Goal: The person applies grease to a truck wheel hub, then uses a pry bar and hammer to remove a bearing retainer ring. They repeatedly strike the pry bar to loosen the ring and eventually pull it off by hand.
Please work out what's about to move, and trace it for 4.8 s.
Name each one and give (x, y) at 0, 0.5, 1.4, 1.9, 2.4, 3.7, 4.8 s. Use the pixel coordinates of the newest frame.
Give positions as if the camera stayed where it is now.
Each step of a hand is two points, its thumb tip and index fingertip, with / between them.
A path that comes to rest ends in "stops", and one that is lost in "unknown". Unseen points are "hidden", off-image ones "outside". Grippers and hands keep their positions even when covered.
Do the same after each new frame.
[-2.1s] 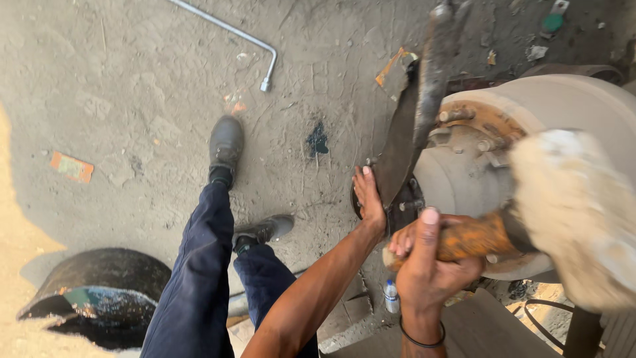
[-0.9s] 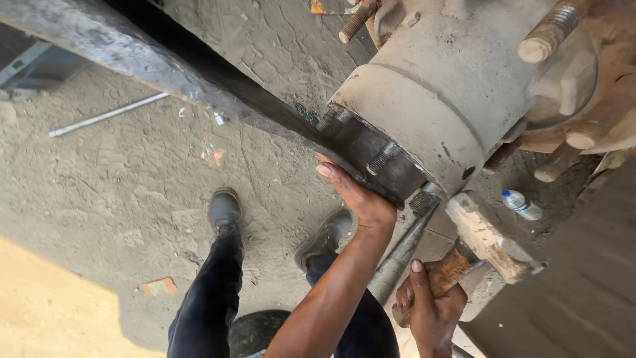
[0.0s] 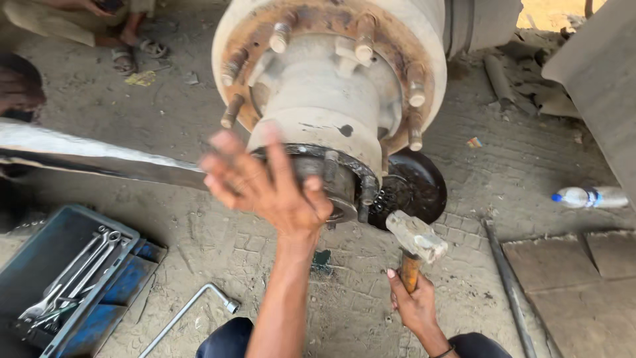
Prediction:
sledge hammer with wooden handle: (411, 259) (446, 245) (129, 60) hidden outside (416, 276) (358, 316)
long flat-handled hub socket wrench: (129, 166) (117, 158) (150, 146) (127, 143) (113, 134) (133, 161) (136, 154)
left hand: (311, 171)/(259, 119) (358, 176)/(308, 120) (290, 130)/(286, 113) (356, 148)/(321, 113) (365, 156)/(330, 125) (257, 155)/(178, 173) (200, 133)/(141, 159)
right hand: (391, 276)/(396, 285) (411, 264)/(410, 266) (212, 126)/(219, 147) outside/(93, 147) (108, 136)/(155, 181) (408, 298)/(392, 297) (372, 338)/(348, 308)

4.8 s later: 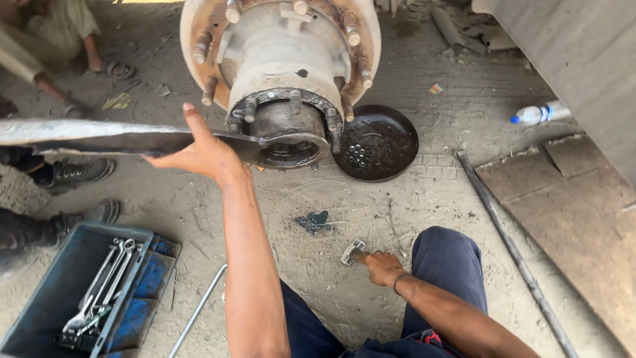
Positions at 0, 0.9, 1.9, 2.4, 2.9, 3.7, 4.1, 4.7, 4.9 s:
long flat-handled hub socket wrench: (139, 139) (152, 138) (144, 150) (135, 126) (139, 132) (138, 152) (139, 155) (149, 147) (145, 146)
left hand: (188, 108)/(144, 144) (213, 111)/(173, 145) (183, 131)/(153, 138) (169, 113)/(145, 120) (169, 113)/(142, 122) (175, 132)/(136, 139) (176, 133)/(138, 145) (196, 129)/(152, 154) (191, 134)/(131, 165)
right hand: (378, 272)/(353, 254) (363, 210)/(376, 202) (324, 153)/(340, 153) (319, 158)/(332, 156) (322, 155)/(357, 142) (317, 160)/(373, 112) (335, 141)/(375, 104) (343, 119)/(371, 91) (345, 123)/(372, 94)

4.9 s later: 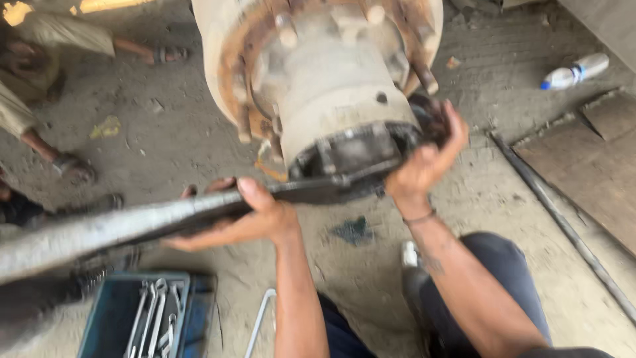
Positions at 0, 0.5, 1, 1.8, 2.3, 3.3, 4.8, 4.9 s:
sledge hammer with wooden handle: (410, 254) (410, 254) (410, 254) (429, 261) (413, 254) (171, 206) (230, 130) hidden
long flat-handled hub socket wrench: (194, 216) (195, 200) (169, 196) (250, 181) (208, 164) (182, 142) (188, 188) (222, 165)
left hand: (239, 185)/(170, 230) (235, 188)/(145, 270) (303, 173)/(248, 158) (365, 187)/(386, 157) (375, 181)/(397, 152) (359, 136)/(399, 135) (338, 228)/(384, 177) (404, 230)/(427, 184)
right hand: (429, 148)/(447, 103) (452, 165)/(463, 116) (439, 143)/(454, 98) (444, 269)/(441, 257) (428, 261)/(426, 239) (241, 253)/(217, 247) (252, 180)/(221, 202) unknown

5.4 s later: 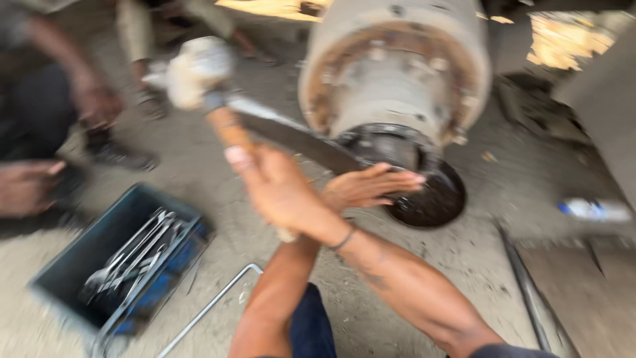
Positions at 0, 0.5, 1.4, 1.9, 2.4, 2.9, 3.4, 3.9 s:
sledge hammer with wooden handle: (221, 114) (179, 178) (91, 172) (111, 125) (111, 125) (111, 125) (111, 125) hidden
long flat-handled hub socket wrench: (283, 134) (283, 121) (283, 128) (262, 128) (263, 120) (261, 122) (261, 117) (258, 123)
left hand: (389, 200)/(420, 189) (393, 208)/(420, 189) (393, 197)/(423, 188) (368, 193)/(388, 172) (334, 139)/(279, 136) (336, 141)/(280, 139) (332, 136)/(281, 133) (368, 154)/(309, 136)
right hand: (232, 144)/(240, 173) (207, 198)/(225, 217) (118, 214)/(123, 198) (423, 166)/(432, 141) (431, 143)/(463, 122) (425, 148)/(449, 126) (419, 158)/(432, 138) (426, 171)/(449, 148)

